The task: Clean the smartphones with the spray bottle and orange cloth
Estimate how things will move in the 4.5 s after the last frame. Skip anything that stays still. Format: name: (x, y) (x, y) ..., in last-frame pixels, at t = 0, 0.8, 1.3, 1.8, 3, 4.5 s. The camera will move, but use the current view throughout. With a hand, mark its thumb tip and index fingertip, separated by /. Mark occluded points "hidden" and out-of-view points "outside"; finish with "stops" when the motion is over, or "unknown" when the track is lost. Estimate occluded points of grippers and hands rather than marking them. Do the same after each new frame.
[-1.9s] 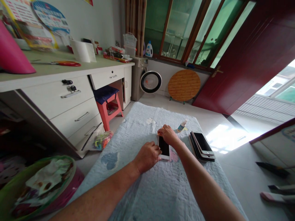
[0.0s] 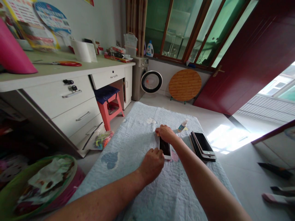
white smartphone: (165, 148) (167, 153) (165, 149) (165, 146) (164, 147) (162, 142)
orange cloth: (156, 133) hidden hidden (161, 130) (171, 148) (166, 149)
left hand: (160, 158)/(161, 159) (158, 157)/(162, 154) (159, 158)/(161, 159) (160, 157)/(161, 158) (167, 159)/(162, 146) (160, 154)/(160, 136)
right hand: (159, 134)/(157, 135) (160, 149)/(156, 153) (159, 139)/(158, 139) (163, 130)/(161, 131) (172, 143)/(171, 144) (167, 144)/(165, 144)

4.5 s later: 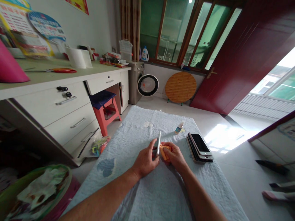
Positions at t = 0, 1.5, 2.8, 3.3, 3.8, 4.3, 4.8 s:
white smartphone: (159, 145) (160, 151) stops
orange cloth: (164, 152) (165, 147) (164, 148) (164, 147) (164, 147) (162, 149) (162, 145)
left hand: (157, 158)/(157, 139) (159, 165)/(159, 150) (160, 165)/(159, 154) (160, 164)/(158, 154) (160, 162)/(161, 154) (161, 163)/(160, 156) (160, 162)/(160, 158)

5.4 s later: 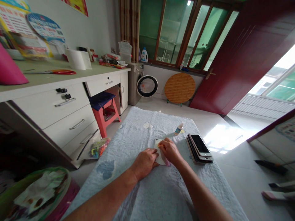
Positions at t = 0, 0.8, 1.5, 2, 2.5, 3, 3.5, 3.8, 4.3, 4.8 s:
white smartphone: (159, 152) (160, 152) (158, 146) (160, 153) (160, 152) (161, 159) (161, 154) (161, 155) (161, 157) (160, 151)
orange cloth: (160, 145) (160, 141) (159, 141) (158, 142) (157, 138) (155, 139) (154, 140) (156, 140) (159, 139) (161, 138)
left hand: (159, 164)/(159, 159) (158, 164)/(158, 161) (157, 162)/(158, 150) (158, 164)/(159, 161) (159, 164)/(158, 162) (159, 163)/(160, 158) (159, 164)/(158, 161) stops
right hand: (161, 146)/(159, 147) (161, 140)/(159, 141) (157, 151)/(155, 154) (159, 143)/(157, 143) (158, 137)/(156, 138) (155, 148)/(153, 150) (155, 139)/(154, 140) (154, 139)/(153, 140) (154, 139)/(153, 139) (162, 137)/(161, 137)

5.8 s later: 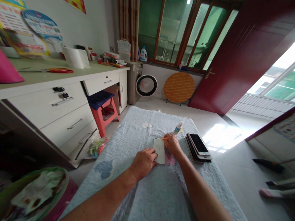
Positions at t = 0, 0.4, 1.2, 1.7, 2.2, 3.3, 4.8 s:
orange cloth: (165, 139) (166, 142) (165, 156) (165, 143) (165, 140) (159, 151) hidden
right hand: (165, 139)/(163, 139) (166, 141)/(165, 141) (167, 155)/(165, 158) (166, 141)/(165, 142) (166, 139)/(164, 139) (160, 152)/(156, 152) (160, 155)/(155, 158)

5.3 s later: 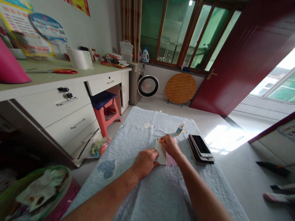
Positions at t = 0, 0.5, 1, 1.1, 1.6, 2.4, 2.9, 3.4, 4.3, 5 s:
white smartphone: (161, 152) (160, 152) (161, 150) (161, 151) (161, 151) (161, 152) (161, 155) (161, 144) (161, 150) (161, 147)
orange cloth: (160, 141) (163, 150) (164, 154) (165, 152) (165, 138) (158, 137) (155, 141) hidden hidden (158, 163)
left hand: (159, 164)/(156, 161) (160, 164)/(157, 161) (160, 165)/(159, 162) (160, 165)/(159, 162) (160, 165)/(157, 163) (161, 165)/(158, 162) (160, 164)/(158, 156) (158, 162)/(157, 141) (153, 162)/(160, 153) (157, 158)/(161, 153)
right hand: (162, 141)/(159, 141) (164, 150)/(162, 150) (166, 156)/(163, 157) (166, 152)/(164, 151) (165, 138)/(164, 137) (161, 138)/(157, 139) (156, 140)/(154, 142) (155, 157)/(153, 159) (166, 166)/(161, 169) (158, 163)/(157, 164)

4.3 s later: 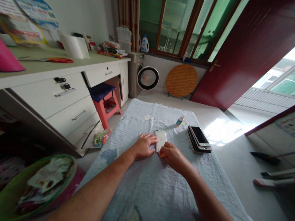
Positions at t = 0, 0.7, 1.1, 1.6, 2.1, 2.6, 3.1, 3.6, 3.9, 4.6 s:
orange cloth: hidden (157, 152) (164, 152) (166, 152) (158, 152) (159, 151) (169, 151) (180, 141) (178, 142) (184, 144)
left hand: (153, 151)/(160, 142) (157, 147)/(161, 142) (154, 148)/(160, 143) (153, 150)/(160, 143) (154, 151)/(160, 142) (156, 151)/(160, 142) (158, 156)/(160, 142) (158, 153)/(159, 140) stops
right hand: (165, 154)/(161, 157) (158, 152)/(157, 152) (168, 154)/(164, 153) (170, 155)/(166, 153) (160, 153)/(158, 152) (162, 154)/(160, 152) (173, 154)/(169, 152) (182, 145)/(179, 142) (179, 144)/(177, 142) (163, 146)/(164, 145)

